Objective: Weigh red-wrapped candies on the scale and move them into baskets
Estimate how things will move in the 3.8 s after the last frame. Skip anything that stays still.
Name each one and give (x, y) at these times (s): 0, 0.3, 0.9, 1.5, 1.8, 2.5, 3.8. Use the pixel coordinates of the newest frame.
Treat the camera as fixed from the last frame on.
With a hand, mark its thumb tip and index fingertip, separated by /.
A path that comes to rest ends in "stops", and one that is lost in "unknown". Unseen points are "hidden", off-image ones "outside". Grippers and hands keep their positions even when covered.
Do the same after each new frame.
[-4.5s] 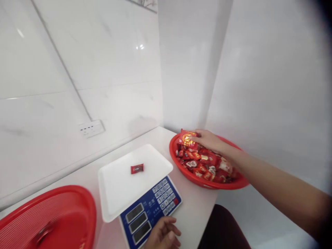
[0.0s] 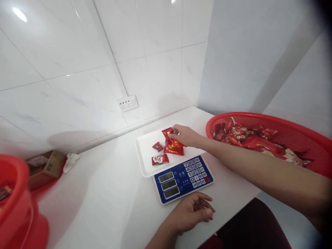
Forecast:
red candy packet with pale lettering: (168, 134) (170, 143) stops
slim orange-red candy: hidden hidden (209, 205) (203, 198) (205, 199) (208, 199) (210, 199)
left hand: (215, 213)/(213, 202) (215, 214)/(212, 201) (217, 211)/(219, 215) (203, 199)/(206, 202) (207, 196)/(209, 204) (177, 166)/(171, 150) (152, 154)/(143, 144)
right hand: (169, 136)/(171, 135) (171, 133)/(171, 130) (202, 190)/(195, 184) (207, 190)/(205, 197) (206, 195)/(211, 205) (208, 190)/(211, 198) (211, 190)/(212, 197)

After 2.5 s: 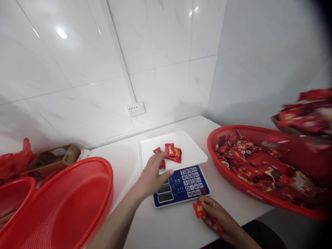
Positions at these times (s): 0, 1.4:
left hand: (170, 171)/(167, 156) (150, 158)/(144, 147)

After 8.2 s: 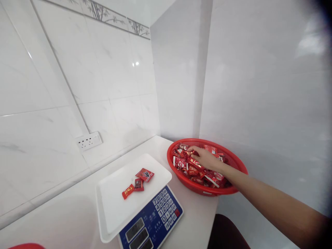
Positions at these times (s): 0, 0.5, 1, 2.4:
long red candy packet: (196, 165) (163, 177) (153, 187) (153, 187)
red candy packet with cream emblem: hidden (160, 165) (149, 169) (135, 199)
right hand: (192, 154)/(186, 151) (159, 167)/(156, 164) (149, 171)/(145, 168) outside

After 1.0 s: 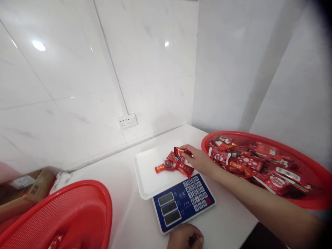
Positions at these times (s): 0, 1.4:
red candy packet with cream emblem: (182, 152) (166, 173)
right hand: (183, 153)/(178, 149) (200, 226)/(204, 236)

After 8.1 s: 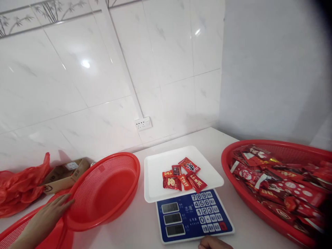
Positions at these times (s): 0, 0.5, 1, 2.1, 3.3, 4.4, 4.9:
red candy packet with cream emblem: (172, 183) (172, 183) (172, 183) (166, 175) (122, 202) stops
red plastic basket: (103, 191) (102, 198) (101, 207) (96, 210) stops

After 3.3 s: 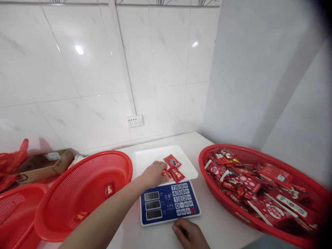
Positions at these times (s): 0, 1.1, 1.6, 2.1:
long red candy packet: (176, 174) (176, 174) (176, 169) (172, 164)
left hand: (168, 178)/(168, 172) (149, 172)/(156, 166) (171, 173)/(179, 165) (167, 167)/(174, 162)

